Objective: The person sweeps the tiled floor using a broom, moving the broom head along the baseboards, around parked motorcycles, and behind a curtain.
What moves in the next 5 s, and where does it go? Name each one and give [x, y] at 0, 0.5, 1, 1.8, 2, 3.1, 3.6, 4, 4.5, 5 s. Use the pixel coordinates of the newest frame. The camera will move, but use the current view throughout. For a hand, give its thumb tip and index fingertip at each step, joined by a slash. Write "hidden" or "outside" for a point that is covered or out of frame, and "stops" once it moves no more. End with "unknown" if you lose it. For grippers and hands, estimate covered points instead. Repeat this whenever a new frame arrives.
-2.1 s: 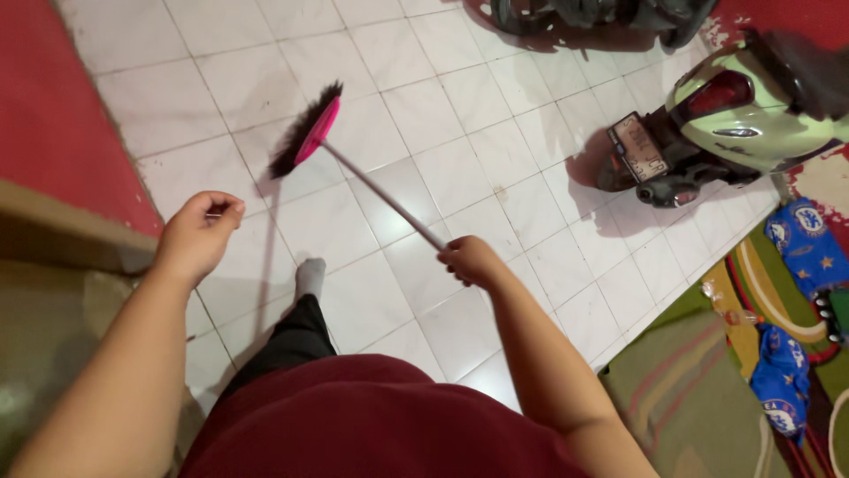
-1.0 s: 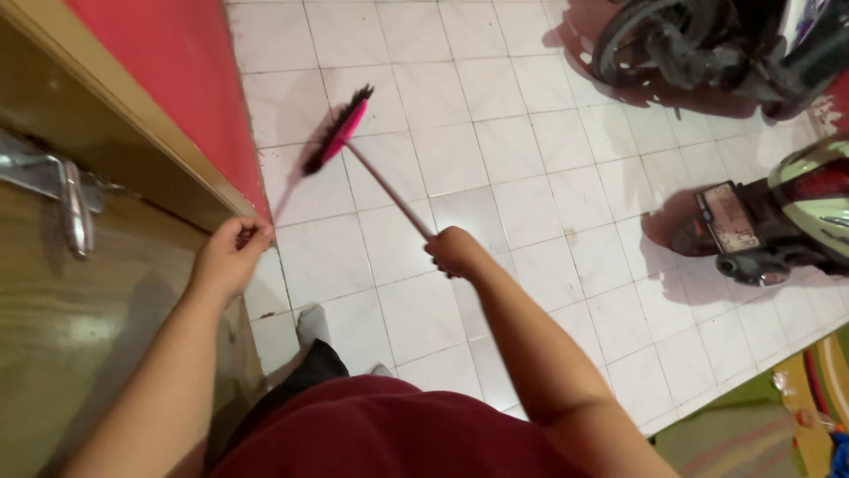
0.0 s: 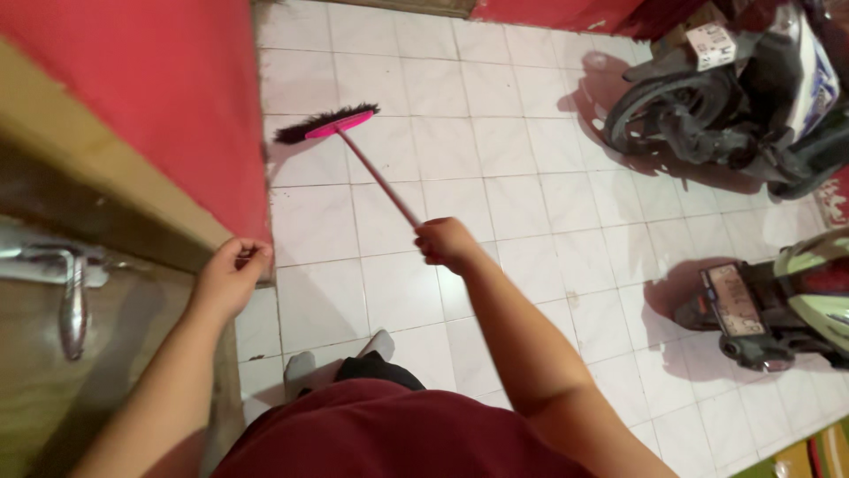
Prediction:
pink broom with black bristles: [371, 170] [515, 217] [452, 212] [585, 240] [540, 222] [590, 205] [638, 232] [580, 137] [597, 54] [651, 62]
left hand: [270, 253]/[268, 253] [386, 209]/[380, 210] [414, 193]/[406, 193] [450, 103]/[443, 108] [439, 90]/[433, 94] [471, 71]/[464, 76] [531, 71]/[523, 75] [546, 91]/[537, 95] [596, 118]/[611, 99] [655, 128]/[658, 132]
right hand: [418, 231]/[416, 236] [585, 293]/[583, 297] [484, 267]/[487, 273] [635, 288]/[647, 299] [569, 252]/[562, 257] [658, 274]/[656, 279] [661, 266]/[659, 270] [607, 181]/[598, 184] [662, 111]/[654, 115] [720, 38]/[717, 47]

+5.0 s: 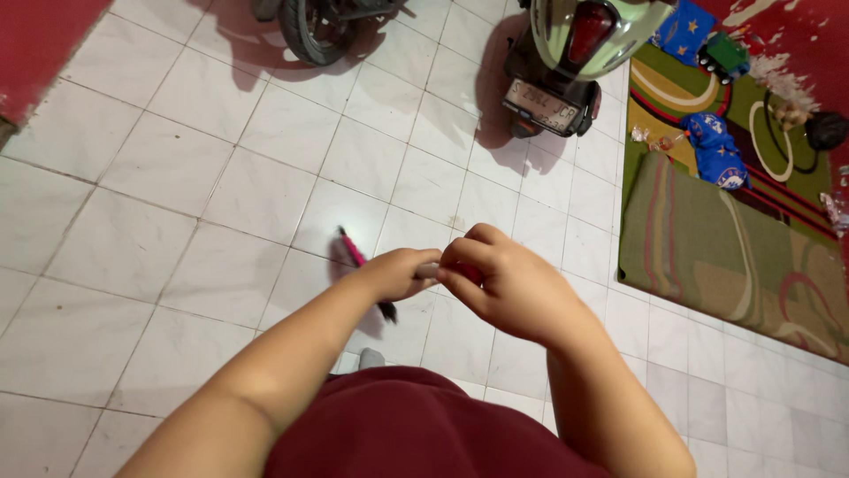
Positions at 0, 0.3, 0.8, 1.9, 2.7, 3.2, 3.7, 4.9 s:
pink broom with black bristles: [371, 272] [321, 249] [81, 287] [336, 112] [160, 63] [197, 10] outside outside
left hand: [441, 280]/[443, 267] [380, 244]/[384, 262] [217, 281]/[217, 275] [362, 131]/[368, 141] [275, 77]/[272, 74] [270, 53]/[269, 56] [119, 63]/[119, 75] [111, 2]/outside
right hand: [438, 281]/[440, 272] [363, 246]/[371, 248] [239, 274]/[233, 281] [336, 127]/[338, 127] [282, 39]/[276, 55] [217, 11]/[221, 17] [96, 7]/[97, 35] outside

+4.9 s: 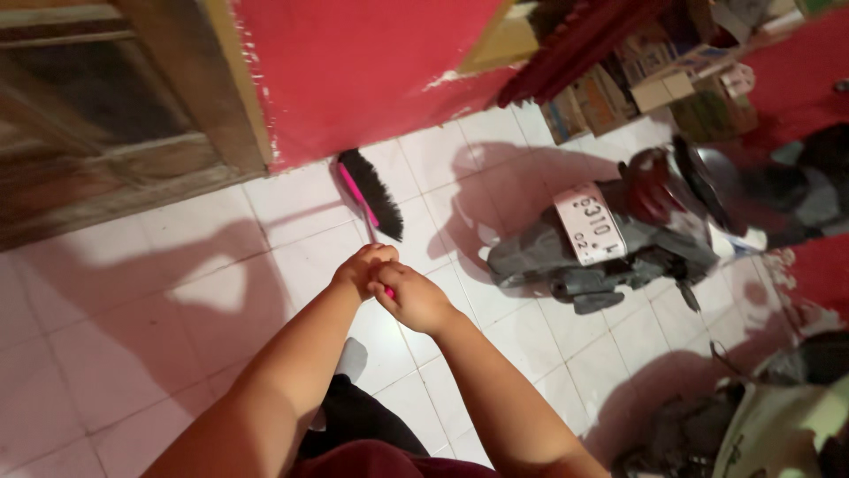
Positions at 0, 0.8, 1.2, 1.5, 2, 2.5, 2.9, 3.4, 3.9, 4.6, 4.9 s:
pink broom with black bristles: [371, 228] [89, 375] [166, 428] [129, 449] outside outside outside outside outside [304, 367] [330, 368]
left hand: [388, 281]/[392, 269] [245, 344]/[236, 344] [287, 435]/[282, 417] [257, 436]/[249, 426] outside outside outside outside outside [242, 315]/[235, 346] [275, 335]/[283, 355]
right hand: [372, 290]/[383, 291] [242, 377]/[235, 378] outside/[229, 472] outside/[211, 477] outside outside outside outside outside [221, 336]/[234, 324] [262, 336]/[261, 326]

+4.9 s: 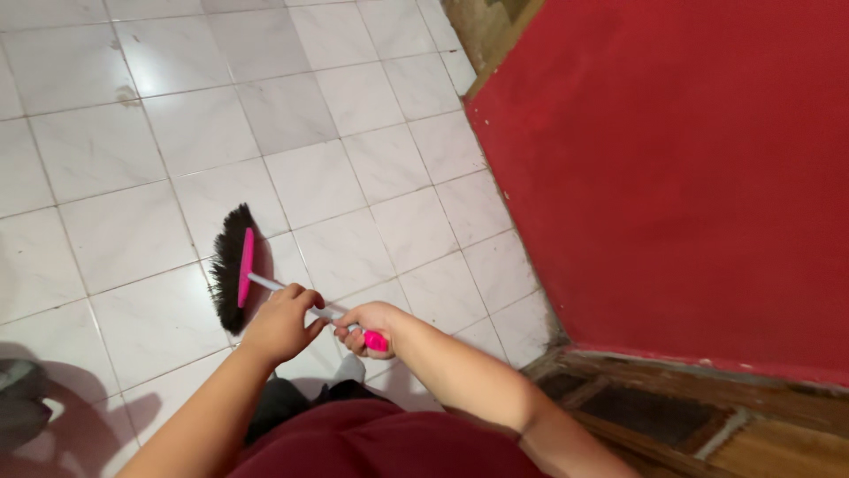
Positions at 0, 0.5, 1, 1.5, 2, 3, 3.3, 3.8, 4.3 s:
pink broom with black bristles: [279, 288] [300, 207] [415, 254] [287, 253] [401, 333] [391, 381] [467, 373] [454, 386] outside
left hand: [324, 326]/[318, 307] [217, 296]/[209, 292] [247, 276]/[242, 272] [209, 295]/[205, 293] [215, 297]/[212, 299] [308, 331]/[303, 329] [284, 351]/[280, 347] [288, 358]/[284, 353] [280, 368]/[278, 363]
right hand: [339, 318]/[340, 327] [349, 239]/[343, 250] [416, 311]/[418, 317] [347, 323]/[347, 327] [449, 396]/[447, 409] [449, 441]/[447, 443] [492, 436]/[493, 440] outside outside

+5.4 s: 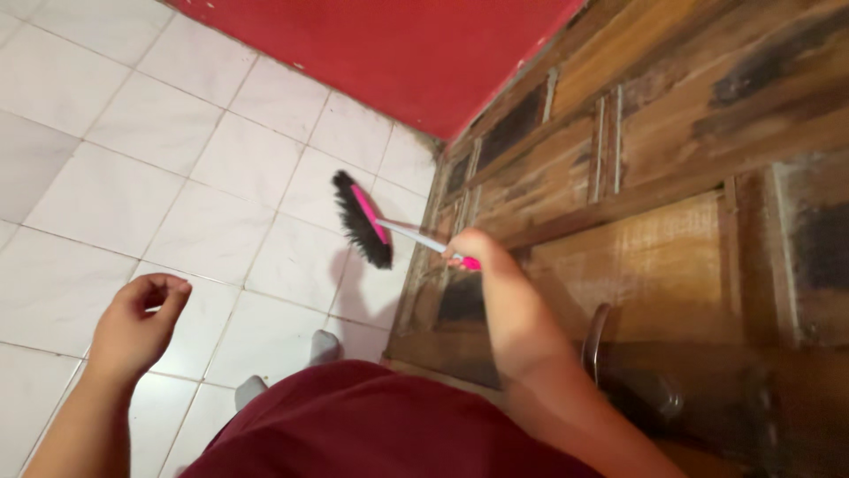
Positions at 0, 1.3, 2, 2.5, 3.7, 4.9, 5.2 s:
pink broom with black bristles: [409, 234] [246, 79] [184, 14] outside [338, 73] [366, 78] [416, 101]
left hand: [188, 287]/[184, 291] [125, 135]/[128, 146] [18, 49]/[23, 68] outside/[1, 4] [99, 77]/[100, 91] [242, 75]/[237, 88] [254, 64]/[251, 75]
right hand: [444, 256]/[450, 260] [311, 89]/[316, 98] [222, 17]/[235, 23] outside [362, 88]/[366, 92] [408, 100]/[410, 105] [442, 119]/[442, 123]

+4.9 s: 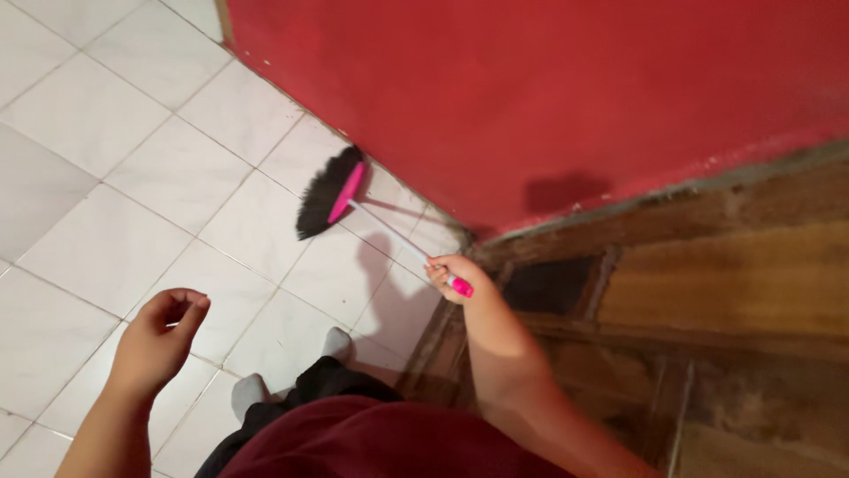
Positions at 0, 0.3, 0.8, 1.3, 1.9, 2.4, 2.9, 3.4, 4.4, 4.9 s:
pink broom with black bristles: [387, 228] [437, 269] [363, 284] [348, 349] [457, 317] [426, 357] [444, 336] [402, 432] [306, 308] [357, 186]
left hand: [204, 302]/[200, 304] [219, 298]/[217, 299] [179, 345]/[178, 344] [158, 366]/[158, 362] [197, 353]/[195, 351] [220, 339]/[219, 337] [221, 347]/[219, 344] [225, 354]/[226, 348] [210, 334]/[209, 330] [243, 278]/[236, 283]
right hand: [429, 263]/[430, 268] [462, 297]/[461, 303] [404, 340]/[414, 349] [396, 385]/[403, 388] [465, 359]/[469, 365] [470, 399]/[471, 403] [461, 400]/[467, 409] outside [363, 347]/[366, 350] [385, 217]/[388, 217]

